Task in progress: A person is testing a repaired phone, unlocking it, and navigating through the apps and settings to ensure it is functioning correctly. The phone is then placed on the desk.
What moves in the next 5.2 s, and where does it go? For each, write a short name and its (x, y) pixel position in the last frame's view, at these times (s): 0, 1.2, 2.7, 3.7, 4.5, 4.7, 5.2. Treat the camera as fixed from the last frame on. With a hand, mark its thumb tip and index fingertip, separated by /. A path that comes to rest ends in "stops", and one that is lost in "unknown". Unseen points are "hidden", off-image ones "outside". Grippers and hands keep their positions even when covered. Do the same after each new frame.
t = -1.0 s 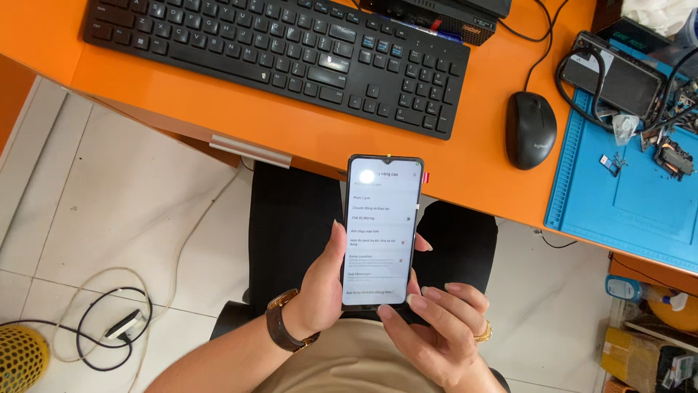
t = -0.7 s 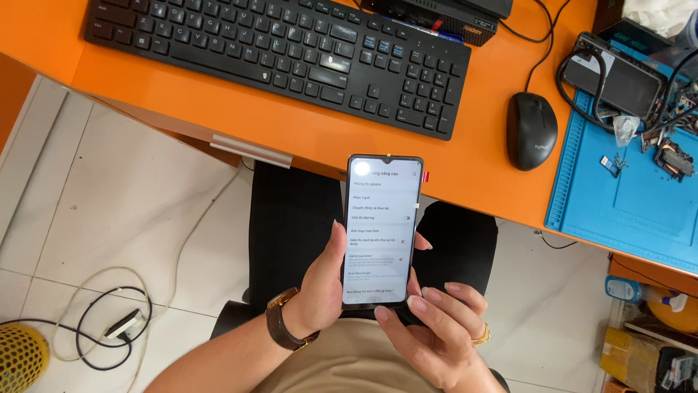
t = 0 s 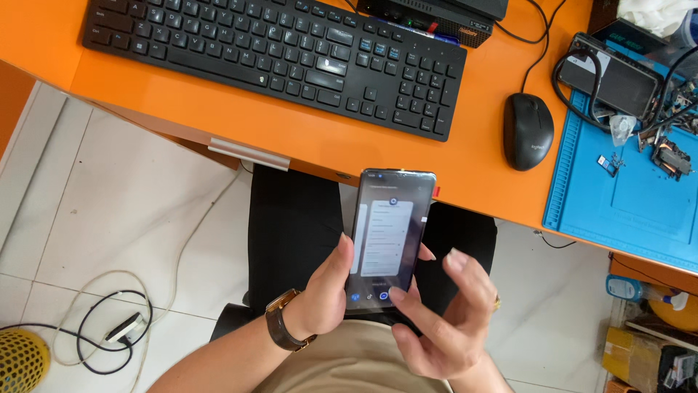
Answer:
left hand: (345, 241)/(408, 239) (342, 255)/(353, 223) (348, 247)/(352, 275) (354, 248)/(395, 276) (349, 242)/(409, 246) (347, 242)/(396, 253) (349, 240)/(408, 233)
right hand: (405, 332)/(398, 296) (415, 326)/(403, 291) (407, 344)/(385, 273) (397, 313)/(409, 263) (422, 332)/(414, 258) (431, 345)/(395, 302) (423, 335)/(392, 289)

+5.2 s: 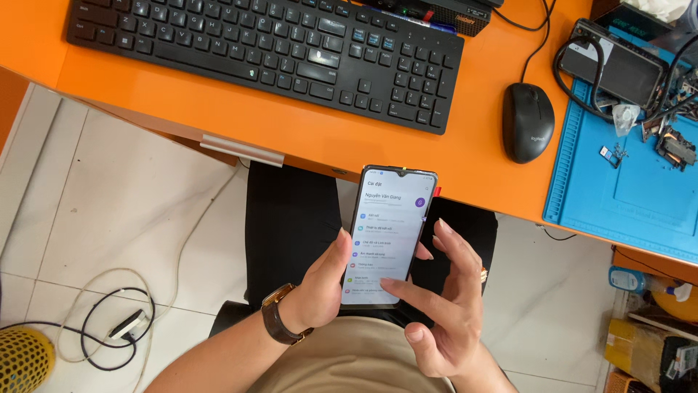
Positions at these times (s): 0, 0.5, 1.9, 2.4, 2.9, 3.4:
black smartphone with lit screen: (388, 237) (390, 239) (396, 247) (396, 249) (400, 252) (393, 245)
left hand: (344, 237)/(405, 229) (347, 240)/(406, 241) (353, 252)/(405, 270) (354, 252)/(400, 273) (362, 259)/(420, 281) (349, 270)/(360, 239)
right hand: (419, 333)/(389, 286) (420, 323)/(403, 262) (421, 314)/(432, 247) (420, 308)/(444, 236) (429, 306)/(463, 227) (424, 307)/(441, 229)

